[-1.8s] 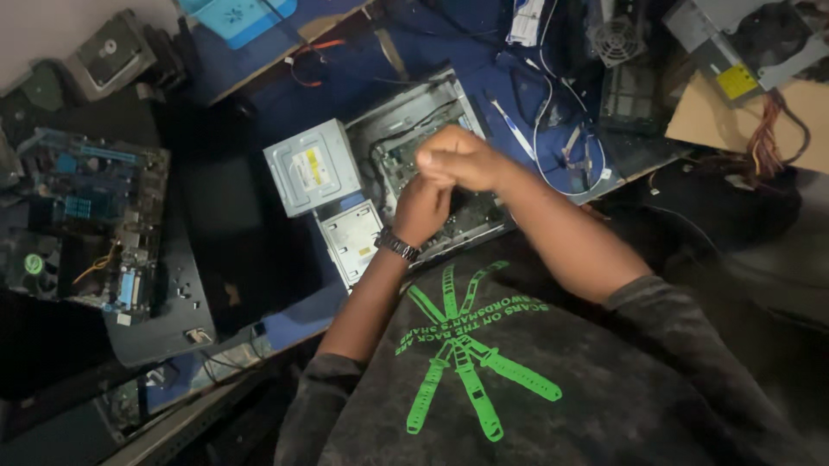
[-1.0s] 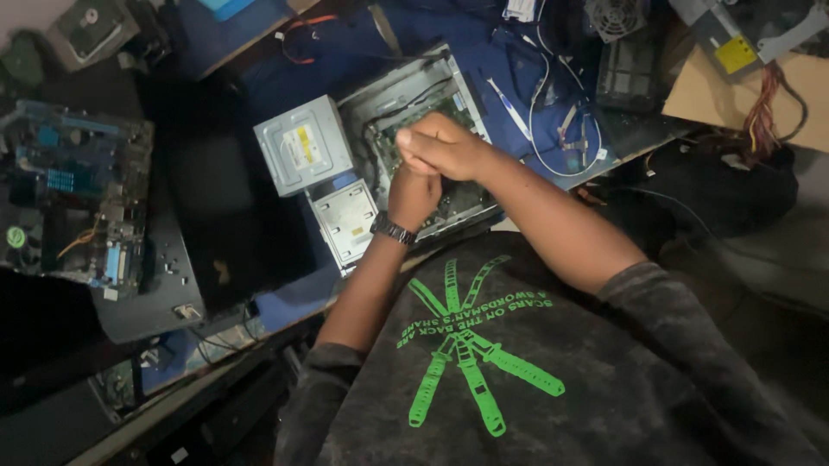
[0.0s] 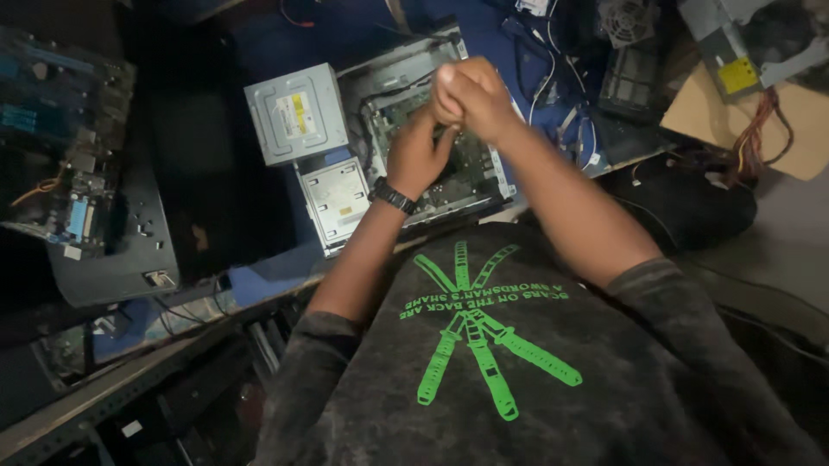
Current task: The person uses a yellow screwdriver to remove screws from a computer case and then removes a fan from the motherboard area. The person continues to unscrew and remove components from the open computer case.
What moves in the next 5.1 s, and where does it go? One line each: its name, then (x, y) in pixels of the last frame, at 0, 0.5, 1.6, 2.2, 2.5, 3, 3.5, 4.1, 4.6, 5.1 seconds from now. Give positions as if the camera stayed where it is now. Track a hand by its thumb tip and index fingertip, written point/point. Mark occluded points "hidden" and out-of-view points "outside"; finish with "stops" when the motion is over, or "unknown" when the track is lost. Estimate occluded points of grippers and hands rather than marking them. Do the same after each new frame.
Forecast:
yellow screwdriver: (448, 114) (445, 96) (413, 86) (440, 114) (434, 98) (390, 111) (392, 119) (405, 103) (395, 103) (406, 111)
left hand: (454, 129)/(448, 114) (444, 120)/(438, 101) (434, 115)/(421, 91) (450, 131)/(452, 110) (438, 126)/(440, 102) (397, 139)/(387, 120) (400, 146)/(394, 125) (417, 129)/(405, 123) (408, 124)/(413, 116) (417, 120)/(417, 111)
right hand: (444, 69)/(458, 106) (409, 95)/(427, 91) (408, 98)/(431, 70) (417, 134)/(417, 89) (421, 117)/(414, 76) (367, 129)/(353, 90) (370, 139)/(345, 96) (364, 124)/(361, 101) (359, 70)/(391, 93) (400, 52)/(417, 84)

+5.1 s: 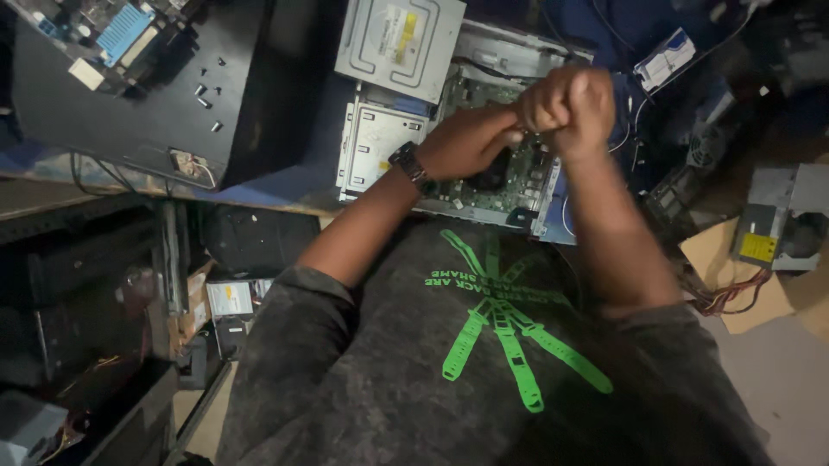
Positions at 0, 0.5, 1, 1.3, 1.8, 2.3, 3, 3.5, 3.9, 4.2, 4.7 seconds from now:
yellow screwdriver: (528, 129) (528, 140) (528, 150) (531, 148) (536, 144) (537, 145) (540, 146) (527, 119) (526, 104) (527, 99) (523, 94)
left hand: (518, 136)/(521, 126) (515, 157)/(520, 143) (511, 162)/(513, 154) (504, 150)/(508, 139) (502, 156)/(503, 148) (528, 171)/(531, 158) (505, 158)/(513, 133) (495, 132)/(500, 125) (493, 120)/(498, 115) (491, 122)/(497, 118) (492, 125)/(491, 122)
right hand: (583, 83)/(561, 115) (533, 147)/(518, 154) (543, 162)/(531, 159) (562, 95)/(527, 139) (537, 145)/(542, 147) (540, 220)/(561, 156) (555, 164)/(579, 127) (533, 115)/(555, 91) (534, 93)/(554, 71) (538, 82)/(554, 62) (529, 80)/(534, 39)

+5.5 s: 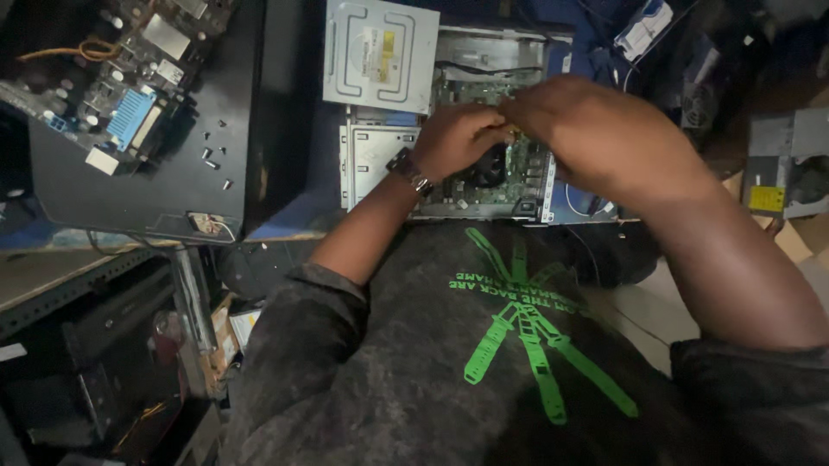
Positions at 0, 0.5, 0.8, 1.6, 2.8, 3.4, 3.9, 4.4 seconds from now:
yellow screwdriver: (513, 131) (520, 136) (531, 137) (540, 160) (545, 174) (498, 174) (453, 250) (442, 264)
black CPU fan with heatsink: (484, 166) (484, 166) (484, 166) (484, 166) (484, 166) (484, 166) (489, 167) (539, 167)
left hand: (508, 134)/(506, 123) (520, 145)/(517, 138) (523, 150)/(520, 129) (518, 158)/(524, 144) (532, 173)/(533, 164) (532, 179)/(518, 171) (494, 225)/(483, 222) (466, 237)/(466, 225)
right hand: (535, 144)/(511, 108) (563, 144)/(519, 115) (550, 154)/(559, 122) (553, 192)/(565, 143) (574, 211)/(579, 177) (565, 205)/(580, 154) (510, 204)/(518, 152) (557, 213)/(607, 158)

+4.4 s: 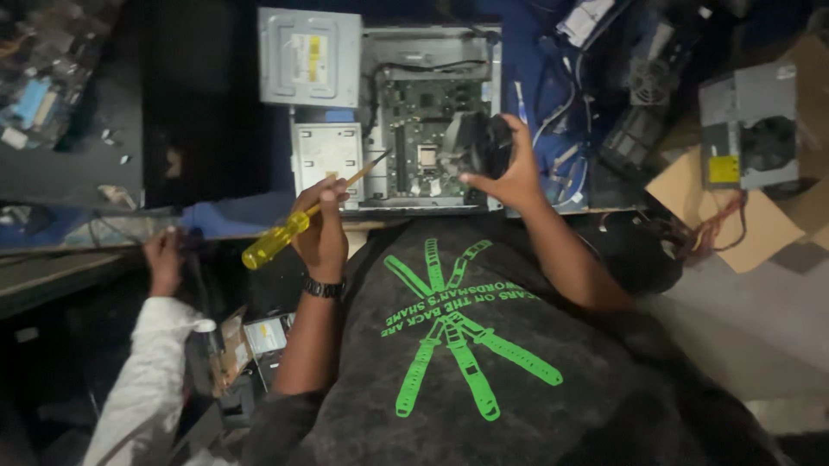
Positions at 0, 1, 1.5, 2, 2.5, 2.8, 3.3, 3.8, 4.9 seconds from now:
yellow screwdriver: (306, 217) (418, 246) (395, 246) (392, 163) (433, 169) (420, 185) (415, 188) (414, 192) hidden
black CPU fan with heatsink: (478, 146) outside outside hidden hidden hidden hidden hidden hidden
left hand: (330, 191)/(333, 180) (430, 214)/(432, 206) (411, 211)/(413, 208) (401, 193)/(385, 190) (426, 193)/(430, 176) (413, 197)/(418, 181) (406, 199)/(412, 183) (410, 202)/(412, 189) (406, 215)/(412, 193)
right hand: (462, 179)/(502, 116) outside (596, 12)/outside (499, 171)/(508, 177) (429, 192)/(435, 142) (406, 201)/(404, 172) (403, 202)/(400, 178) (403, 208)/(394, 182) (375, 215)/(391, 225)

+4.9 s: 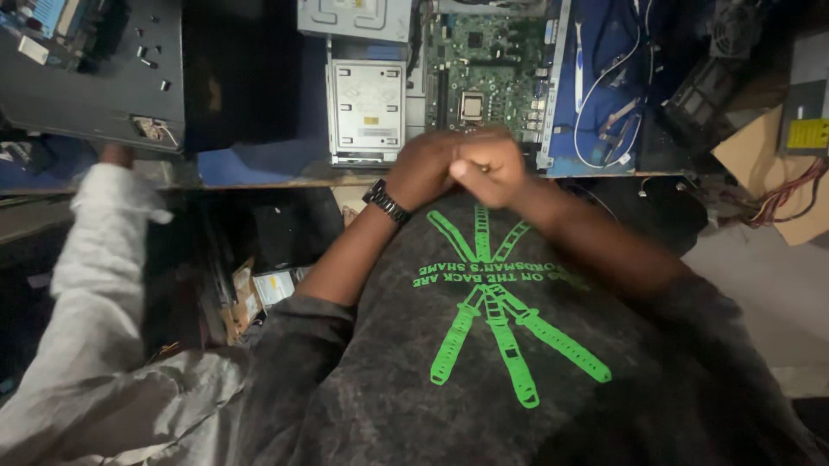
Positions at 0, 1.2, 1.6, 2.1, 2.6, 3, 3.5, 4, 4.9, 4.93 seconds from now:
yellow screwdriver: hidden hidden hidden (455, 147) (423, 145) (425, 173) (393, 167) (403, 170) (466, 123) (473, 114)
left hand: (461, 167)/(472, 142) (456, 161)/(460, 146) (462, 160)/(459, 149) (449, 156)/(455, 140) (447, 145)/(450, 134) (474, 160)/(468, 150) (453, 151)/(447, 147) (434, 160)/(439, 155) (456, 122)/(462, 103) (459, 118)/(464, 98)
right hand: (454, 162)/(462, 176) (453, 186)/(468, 166) (445, 181)/(460, 163) (483, 122)/(457, 129) (505, 120)/(496, 121) (494, 124)/(479, 132) (577, 121)/(582, 114) (574, 101)/(572, 99) (478, 151)/(472, 77) (474, 139)/(467, 73)

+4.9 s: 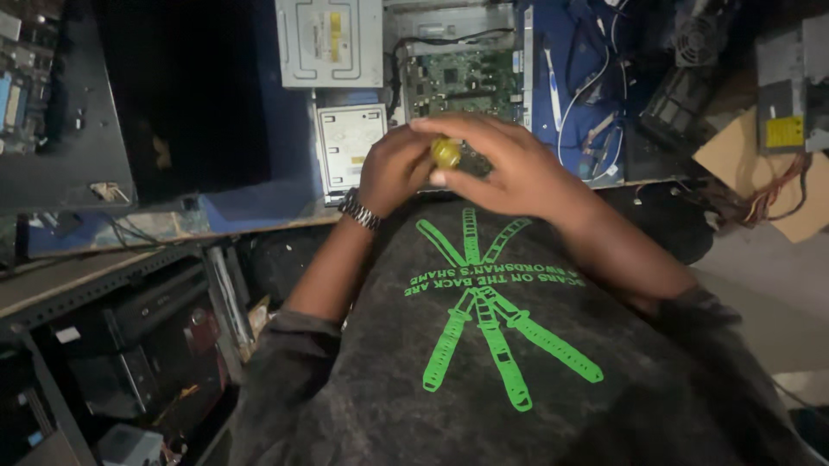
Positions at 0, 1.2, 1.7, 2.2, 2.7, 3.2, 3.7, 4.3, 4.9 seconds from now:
yellow screwdriver: (444, 154) (460, 79) (456, 73) hidden hidden hidden hidden hidden (394, 57)
left hand: (437, 156)/(439, 138) (436, 94)/(445, 82) (435, 87)/(439, 76) (430, 91)/(435, 76) (438, 89)/(435, 72) (438, 89)/(444, 69) (437, 90)/(435, 63) (420, 59)/(419, 43) (410, 66)/(405, 59)
right hand: (442, 179)/(427, 125) (442, 90)/(445, 55) (434, 82)/(432, 46) (417, 25)/(434, 76) (389, 61)/(407, 85) (415, 19)/(425, 67) (394, 19)/(420, 58) (408, 7)/(415, 22) (414, 22)/(418, 6)

